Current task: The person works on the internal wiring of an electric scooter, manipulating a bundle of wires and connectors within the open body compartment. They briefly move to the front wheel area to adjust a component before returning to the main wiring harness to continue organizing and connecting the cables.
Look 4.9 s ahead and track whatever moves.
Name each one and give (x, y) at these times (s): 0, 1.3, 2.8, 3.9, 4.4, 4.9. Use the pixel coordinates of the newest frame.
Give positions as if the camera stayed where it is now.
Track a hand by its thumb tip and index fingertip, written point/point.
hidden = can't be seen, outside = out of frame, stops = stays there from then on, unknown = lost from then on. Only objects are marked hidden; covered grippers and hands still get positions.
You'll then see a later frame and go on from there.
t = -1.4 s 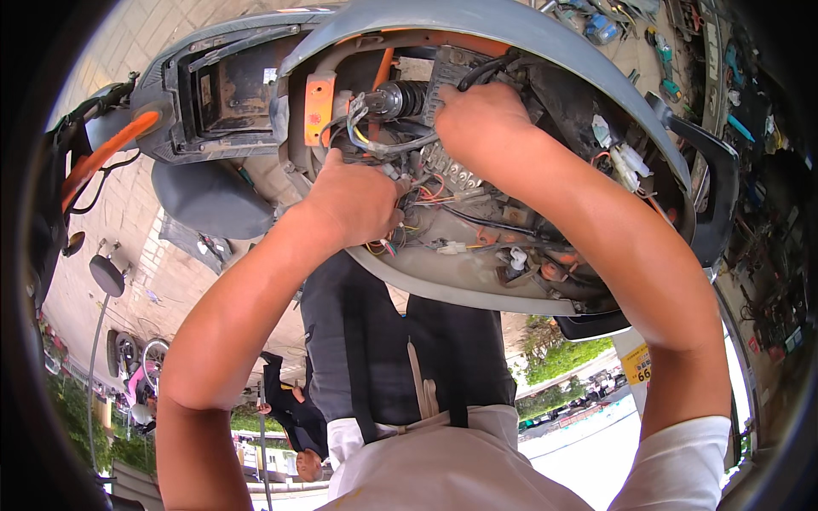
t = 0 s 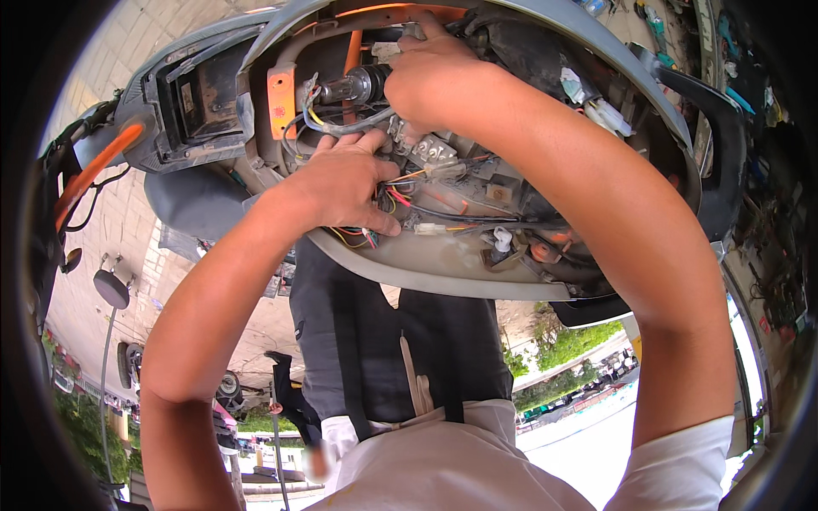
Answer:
bundle of colored wires with connectors: (390, 198) (380, 163) (356, 155) (375, 159) (362, 201) (364, 179)
finned metal controller box: (424, 130) (440, 85) stops
left hand: (388, 234)/(390, 181) (348, 177)/(350, 122) (301, 177)/(295, 140) (348, 187)/(340, 168) (389, 328)/(397, 307) (322, 220)/(320, 144)
right hand: (421, 138)/(422, 104) (454, 153)/(470, 144) (456, 261)/(471, 244) (445, 229)/(443, 198) (426, 276)/(404, 250) (433, 241)/(429, 230)

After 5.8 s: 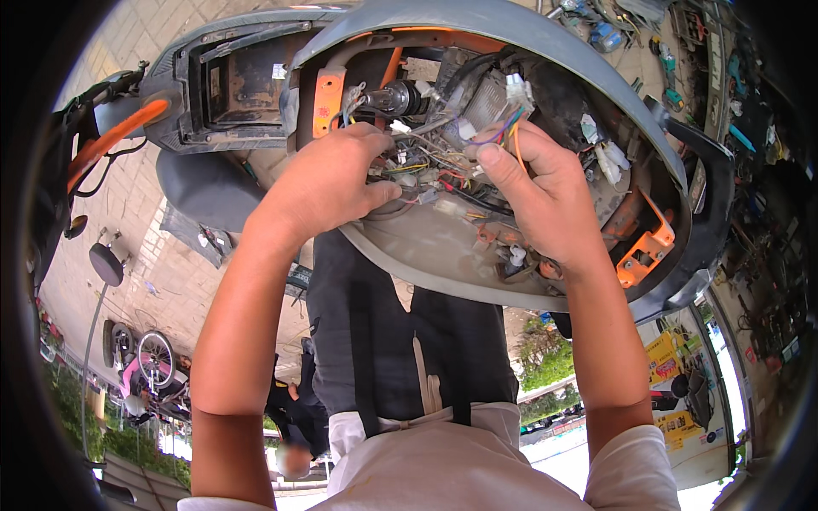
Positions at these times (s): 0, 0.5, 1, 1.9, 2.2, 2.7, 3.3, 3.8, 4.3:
bundle of colored wires with connectors: (441, 147) (450, 152) (435, 174) (384, 176) (394, 134) (403, 122) (399, 112) stops
left hand: (389, 185)/(391, 143) (404, 220)/(389, 195) (491, 314)/(478, 251) (397, 235)/(396, 218) (364, 127)/(363, 104) (348, 145)/(344, 130) (415, 184)/(408, 142) (392, 184)/(388, 172) (412, 177)/(383, 161)
right hand: (488, 141)/(481, 155) (505, 137)/(500, 153) (473, 201)/(477, 196) (301, 126)/(286, 111) (450, 135)/(454, 100) (454, 155)/(467, 155) (485, 218)/(493, 155) (494, 200)/(494, 178) (504, 161)/(512, 155)

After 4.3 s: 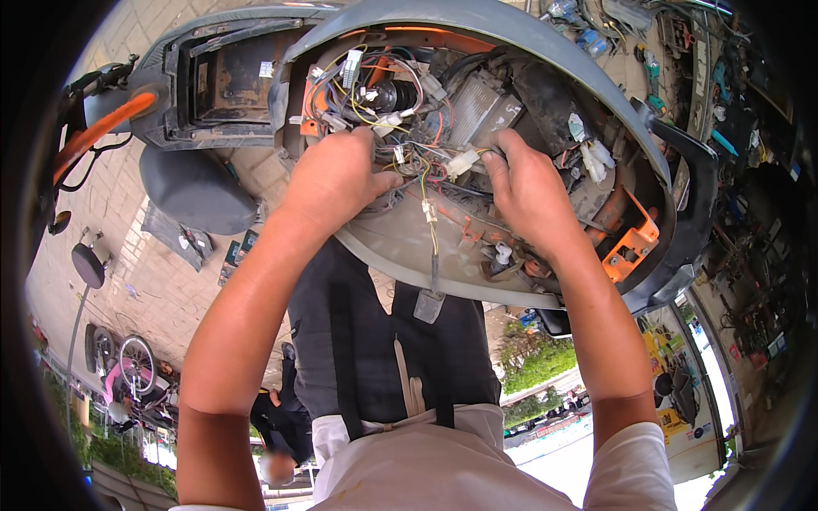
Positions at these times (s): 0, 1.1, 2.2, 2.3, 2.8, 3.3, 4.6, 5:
bundle of colored wires with connectors: (383, 112) (386, 106) (388, 109) (410, 113) (385, 106) stops
thick black cable with red end: (467, 192) (439, 194) (384, 213) (382, 213) (278, 263) (214, 267) (231, 188) (195, 192)
left hand: (396, 176)/(367, 159) (386, 124)/(385, 138) (340, 187)/(369, 132) (351, 151)/(399, 120) (322, 182)/(300, 168) (273, 188)/(276, 173) (224, 142)/(216, 126) (330, 177)/(304, 162)
right hand: (489, 159)/(497, 154) (448, 211)/(458, 205) (422, 252)/(416, 235) (418, 254)/(405, 232) (319, 296)/(314, 224) (323, 228)/(301, 174) (364, 146)/(358, 151) (347, 166)/(368, 163)

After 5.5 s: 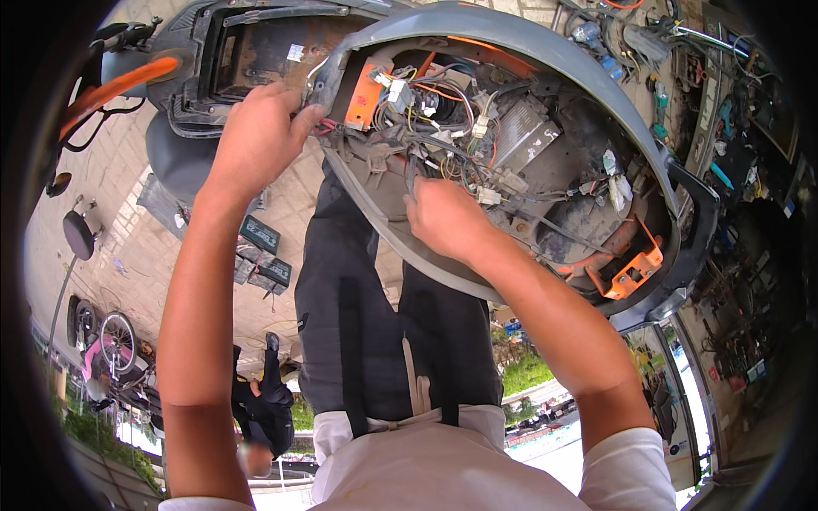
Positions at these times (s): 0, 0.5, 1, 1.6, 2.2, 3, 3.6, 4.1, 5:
thick black cable with red end: (204, 132) (227, 129) (234, 137) (263, 126) stops
long gray cable with white connector: (410, 172) (423, 159) (448, 190) (424, 201) (451, 235) (519, 276) (514, 279) (529, 257) (552, 241)
left hand: (316, 110)/(287, 115) (336, 134)/(314, 128) (340, 137)/(320, 123) (334, 151)/(315, 126) (387, 221)/(403, 201) (420, 227)/(409, 204) (435, 236)/(459, 220) (450, 248)/(452, 222) (475, 243)/(454, 229)
right hand: (407, 203)/(423, 206) (425, 184)/(429, 190) (437, 213)/(446, 223) (429, 233)/(438, 226) (455, 268)/(457, 243) (532, 294)/(534, 301) (536, 304)/(544, 312) (610, 248)/(576, 288) (663, 211)/(630, 242)

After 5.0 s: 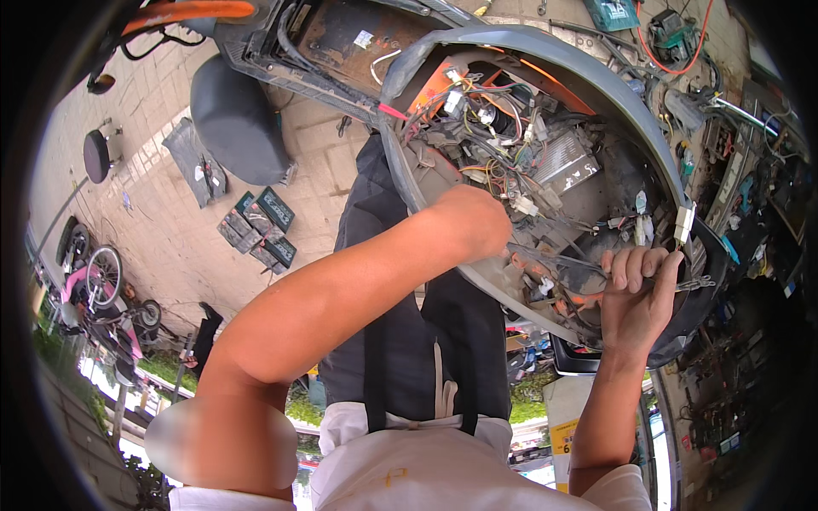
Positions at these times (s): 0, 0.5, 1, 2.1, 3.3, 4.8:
long gray cable with white connector: (575, 264) (574, 272) (590, 151) (498, 50) hidden hidden
left hand: (498, 256)/(479, 239) (531, 280)/(505, 265) (511, 214)/(489, 202) (446, 91)/(469, 86) outside outside
right hand: (681, 251)/(648, 275) (679, 233)/(650, 254) (643, 340)/(624, 301) (424, 172)/(442, 161) (452, 98)/(462, 90) (448, 96)/(451, 87)

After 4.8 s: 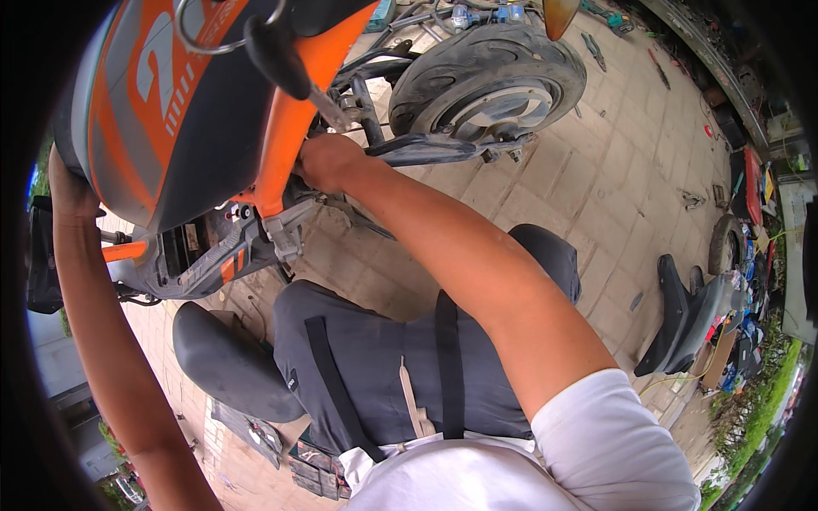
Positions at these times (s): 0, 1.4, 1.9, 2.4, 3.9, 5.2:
left hand: (80, 128)/(96, 113) (74, 130)/(85, 119) stops
right hand: (295, 171)/(301, 166) (268, 173)/(275, 143) (271, 158)/(278, 143) (266, 145)/(271, 150) (307, 166)/(297, 152) (321, 156)/(319, 153)

